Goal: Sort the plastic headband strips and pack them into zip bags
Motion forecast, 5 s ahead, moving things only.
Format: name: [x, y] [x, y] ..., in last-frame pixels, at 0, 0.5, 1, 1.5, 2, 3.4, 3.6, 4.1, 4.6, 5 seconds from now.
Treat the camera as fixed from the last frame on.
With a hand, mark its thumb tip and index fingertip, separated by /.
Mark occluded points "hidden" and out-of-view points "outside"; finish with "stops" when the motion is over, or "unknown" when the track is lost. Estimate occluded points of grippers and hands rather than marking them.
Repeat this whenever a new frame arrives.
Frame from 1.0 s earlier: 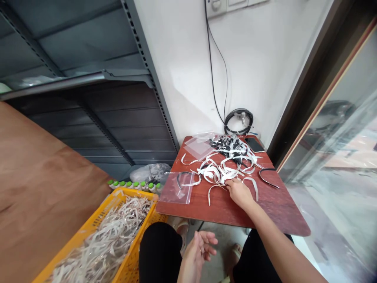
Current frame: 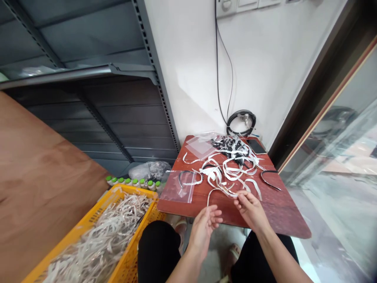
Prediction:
bunch of white headband strips: [230, 193] [216, 215] [216, 215] [217, 217] [214, 211] [203, 215] stops
left hand: [208, 208]/[216, 208] [215, 206]/[214, 201] [215, 209]/[213, 204] [215, 211]/[213, 205] [214, 213]/[210, 204] [202, 213]/[203, 209] [202, 215]/[203, 210] [200, 211]/[200, 207] [204, 211]/[206, 206] [203, 212]/[203, 208]
right hand: [239, 196]/[237, 195] [239, 216]/[234, 212] [261, 200]/[258, 193] [256, 196]/[249, 193] [228, 207]/[227, 208] [245, 196]/[240, 194] [245, 181]/[240, 175] [241, 187]/[238, 187] [227, 220]/[219, 218] [224, 217]/[217, 214]

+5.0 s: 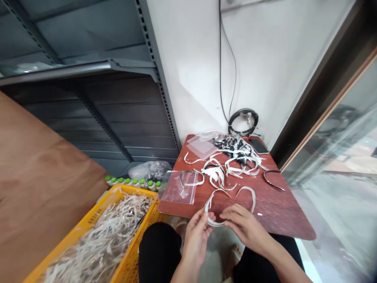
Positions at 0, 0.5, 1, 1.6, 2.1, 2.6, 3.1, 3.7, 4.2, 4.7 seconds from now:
bunch of white headband strips: [210, 219] [209, 226] [210, 226] [206, 230] [206, 230] [201, 227] [204, 214] [209, 212] [218, 214] [205, 216]
left hand: [207, 213]/[207, 209] [207, 220]/[205, 215] [208, 220]/[207, 215] [203, 224]/[203, 219] [203, 223]/[204, 218] [197, 220]/[198, 215] [200, 208]/[201, 205] [209, 214]/[208, 206] [220, 225]/[218, 214] [205, 216]/[202, 207]
right hand: [230, 218]/[222, 216] [245, 172]/[240, 172] [248, 180]/[246, 181] [232, 180]/[233, 184] [224, 183]/[219, 180] [242, 167]/[243, 169] [235, 199]/[236, 196] [226, 229]/[222, 233] [221, 212]/[220, 220] [233, 214]/[229, 212]

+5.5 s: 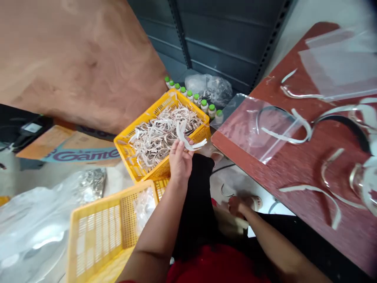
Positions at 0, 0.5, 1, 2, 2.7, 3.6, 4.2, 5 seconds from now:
bunch of white headband strips: [186, 142] [182, 143] [186, 142] outside [362, 243] [320, 218] [365, 262] [354, 236]
left hand: [184, 141]/[184, 136] [176, 139]/[176, 136] [181, 140]/[178, 135] outside outside/[370, 215] [337, 216]/[321, 194] outside [353, 247]/[335, 219]

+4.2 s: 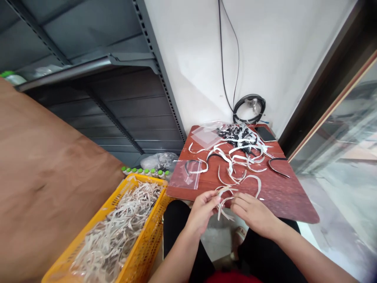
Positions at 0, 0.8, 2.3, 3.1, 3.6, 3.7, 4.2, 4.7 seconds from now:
bunch of white headband strips: [222, 201] [216, 195] [220, 193] [220, 216] [220, 202] [219, 202] [217, 210] [212, 206]
left hand: [220, 197]/[223, 193] [213, 198]/[214, 194] [218, 202]/[219, 194] [223, 214]/[226, 210] [217, 209]/[222, 208] [215, 207]/[221, 207] [209, 208]/[214, 212] [205, 204]/[215, 200]
right hand: [235, 210]/[232, 213] [236, 208]/[229, 206] [224, 205]/[217, 205] [229, 210]/[221, 208] [230, 203]/[225, 200] [228, 204]/[223, 203] [222, 212]/[219, 222] [218, 216]/[215, 216]

